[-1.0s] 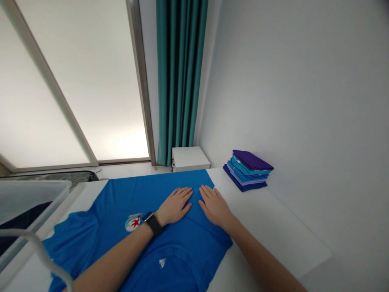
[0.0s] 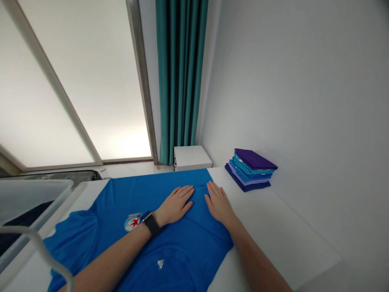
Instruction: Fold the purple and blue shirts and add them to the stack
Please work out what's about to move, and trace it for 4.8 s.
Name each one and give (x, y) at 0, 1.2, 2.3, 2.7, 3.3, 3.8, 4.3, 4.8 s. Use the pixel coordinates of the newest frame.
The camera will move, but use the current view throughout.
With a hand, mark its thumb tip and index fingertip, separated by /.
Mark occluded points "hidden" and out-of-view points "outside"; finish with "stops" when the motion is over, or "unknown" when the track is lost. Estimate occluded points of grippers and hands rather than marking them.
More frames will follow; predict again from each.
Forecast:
left hand: (193, 203)/(196, 190) (195, 202)/(197, 188) (177, 214)/(181, 198) (148, 219)/(155, 205) (146, 220)/(152, 205) (146, 220)/(151, 206) (144, 195)/(145, 183) (135, 186)/(134, 178)
right hand: (206, 195)/(206, 184) (206, 199)/(207, 188) (201, 200)/(202, 188) (201, 200)/(201, 189) (168, 209)/(169, 196) (153, 214)/(155, 200) stops

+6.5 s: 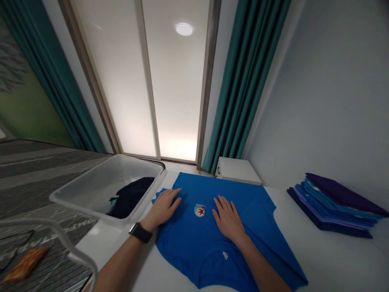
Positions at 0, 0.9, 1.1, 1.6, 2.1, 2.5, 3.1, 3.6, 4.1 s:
blue T-shirt: (215, 225) (216, 226) (216, 226) (221, 224) (220, 224) (224, 223) stops
left hand: (181, 199)/(183, 191) (152, 182)/(156, 180) (153, 182)/(157, 180) (169, 187)/(173, 185) (165, 185)/(170, 183) (171, 191)/(174, 183) (177, 192)/(180, 191) (175, 190)/(179, 187) (174, 189)/(178, 186)
right hand: (213, 210)/(215, 199) (159, 216)/(162, 209) (169, 209)/(166, 208) (188, 207)/(186, 207) (176, 203)/(175, 203) (196, 194)/(195, 196) (190, 200)/(191, 203) (203, 200)/(198, 197) (204, 204)/(197, 199)

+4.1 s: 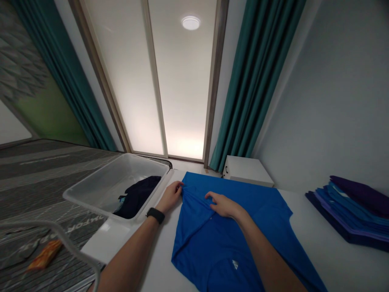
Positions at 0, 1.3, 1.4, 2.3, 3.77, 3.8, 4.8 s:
left hand: (181, 189)/(185, 186) (176, 191)/(183, 186) (176, 191)/(183, 186) (180, 189)/(183, 188) (180, 189)/(183, 190) (180, 189)/(183, 189) (181, 252)/(182, 242)
right hand: (212, 206)/(205, 200) (197, 184)/(191, 183) (193, 185)/(188, 184) (191, 187)/(190, 185) (202, 194)/(203, 191) (203, 195)/(204, 191) (211, 205)/(205, 197)

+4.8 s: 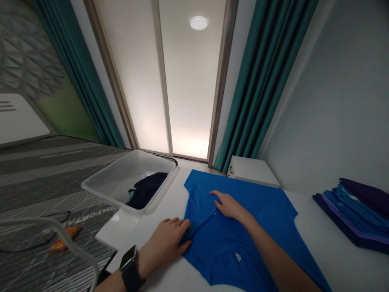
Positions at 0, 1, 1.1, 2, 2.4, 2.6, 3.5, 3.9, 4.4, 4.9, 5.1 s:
left hand: (187, 243)/(188, 233) (178, 226)/(180, 230) (183, 220)/(188, 220) (195, 201)/(197, 190) (189, 181)/(192, 179) (189, 183)/(191, 182) (200, 200)/(201, 187) (199, 197)/(199, 184) (190, 213)/(196, 196) (185, 229)/(192, 207) (179, 239)/(190, 219)
right hand: (215, 201)/(209, 194) (220, 207)/(213, 196) (220, 204)/(213, 194) (205, 212)/(204, 195) (202, 210)/(200, 192) (202, 211)/(200, 195) stops

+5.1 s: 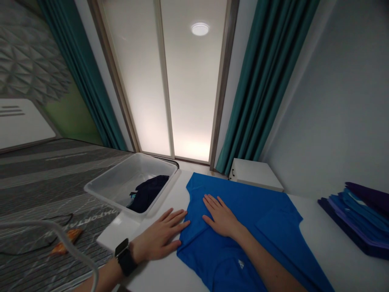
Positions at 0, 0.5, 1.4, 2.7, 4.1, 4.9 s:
left hand: (180, 244)/(191, 223) (177, 234)/(188, 221) (189, 263)/(201, 236) (200, 202)/(199, 190) (189, 195)/(189, 186) (213, 227)/(219, 207)
right hand: (202, 216)/(203, 199) (202, 214)/(202, 198) (202, 215)/(202, 198) (209, 208)/(209, 195) (199, 199)/(200, 186) (229, 228)/(227, 209)

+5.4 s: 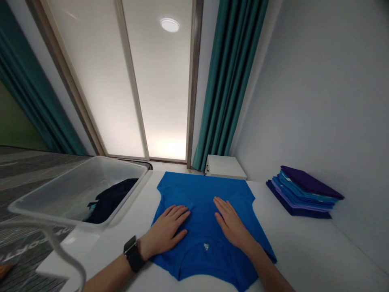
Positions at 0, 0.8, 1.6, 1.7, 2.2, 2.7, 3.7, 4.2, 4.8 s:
left hand: (186, 230)/(192, 215) (150, 241)/(151, 244) (146, 240)/(148, 247) (146, 243)/(149, 245) (145, 247)/(145, 249) (140, 252)/(143, 257) (138, 254)/(145, 256) (140, 266)/(157, 244) (138, 261)/(155, 247)
right hand: (216, 214)/(212, 201) (222, 216)/(214, 208) (218, 220)/(211, 210) (209, 227)/(201, 215) (152, 249)/(151, 244) (159, 244)/(155, 246) (185, 222)/(180, 223) (165, 249)/(166, 225) (192, 225)/(193, 208)

